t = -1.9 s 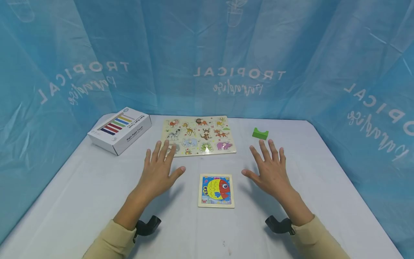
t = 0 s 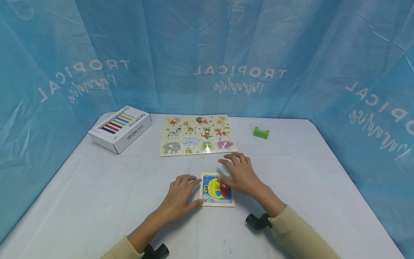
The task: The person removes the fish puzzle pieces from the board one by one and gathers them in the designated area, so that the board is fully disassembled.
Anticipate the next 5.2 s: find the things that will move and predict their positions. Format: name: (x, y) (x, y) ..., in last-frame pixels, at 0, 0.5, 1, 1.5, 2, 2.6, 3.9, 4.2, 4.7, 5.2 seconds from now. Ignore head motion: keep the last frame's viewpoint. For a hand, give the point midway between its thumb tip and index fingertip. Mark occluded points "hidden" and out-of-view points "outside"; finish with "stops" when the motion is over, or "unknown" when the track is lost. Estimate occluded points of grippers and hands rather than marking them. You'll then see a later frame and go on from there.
right hand: (214, 170) (208, 175) (206, 176) stops

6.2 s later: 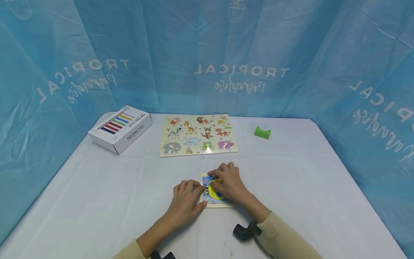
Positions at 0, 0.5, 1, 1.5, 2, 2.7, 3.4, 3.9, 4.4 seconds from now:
blue corner puzzle piece: (208, 180) (208, 178) (210, 176) (222, 171) (238, 172) (250, 174) stops
right hand: (205, 179) (205, 177) (207, 175) (220, 170) (235, 170) (248, 173) (249, 173) (244, 172) (229, 174)

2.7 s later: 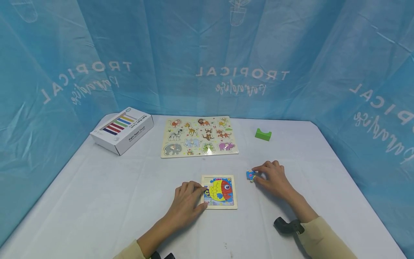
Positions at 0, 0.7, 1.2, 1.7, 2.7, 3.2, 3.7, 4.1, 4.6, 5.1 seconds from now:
left hand: (203, 196) (203, 196) (204, 196) (210, 198) stops
right hand: (249, 174) (250, 174) (245, 174) (230, 176) (211, 183) (211, 184) (212, 184) (212, 183) (215, 182) (216, 181)

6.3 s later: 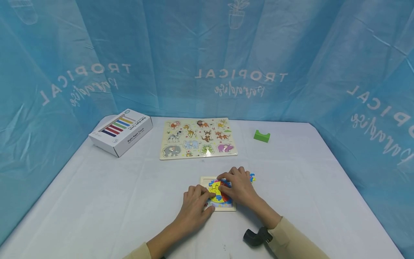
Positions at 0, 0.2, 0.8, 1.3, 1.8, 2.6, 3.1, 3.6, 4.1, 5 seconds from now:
yellow, red and blue edge puzzle piece: (217, 183) (218, 182) (244, 175) (261, 175) stops
left hand: (210, 200) (210, 200) (210, 201) (210, 201) (210, 201) (215, 199) (219, 199) stops
right hand: (214, 183) (216, 181) (243, 174) (260, 175) (261, 176) (246, 177) (230, 179) (220, 185) stops

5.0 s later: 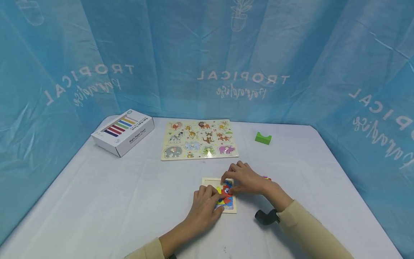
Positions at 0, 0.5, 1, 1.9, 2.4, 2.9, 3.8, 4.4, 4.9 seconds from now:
red and blue fish-eye corner puzzle piece: (228, 186) (228, 186) (227, 186) (225, 183) (227, 183) (227, 183) (234, 178) (269, 177) (277, 179)
right hand: (221, 187) (223, 185) (220, 187) (221, 182) (222, 183) (223, 182) (231, 177) (266, 176) (275, 179)

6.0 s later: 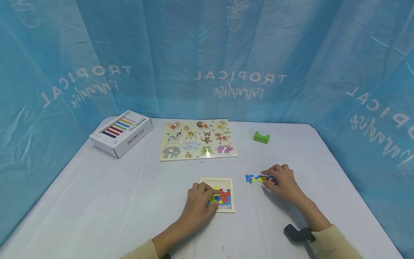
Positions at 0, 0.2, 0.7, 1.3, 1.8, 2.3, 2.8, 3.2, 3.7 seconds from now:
blue and yellow fish-tail puzzle piece: hidden (206, 193) (206, 193) (206, 193) (206, 193) (206, 193) (206, 192) (206, 192) (214, 188)
left hand: (214, 198) (206, 194) (199, 190) stops
right hand: (258, 178) (244, 183) (216, 188) (206, 190) (204, 192) (204, 192) (204, 192) (203, 192) (212, 188)

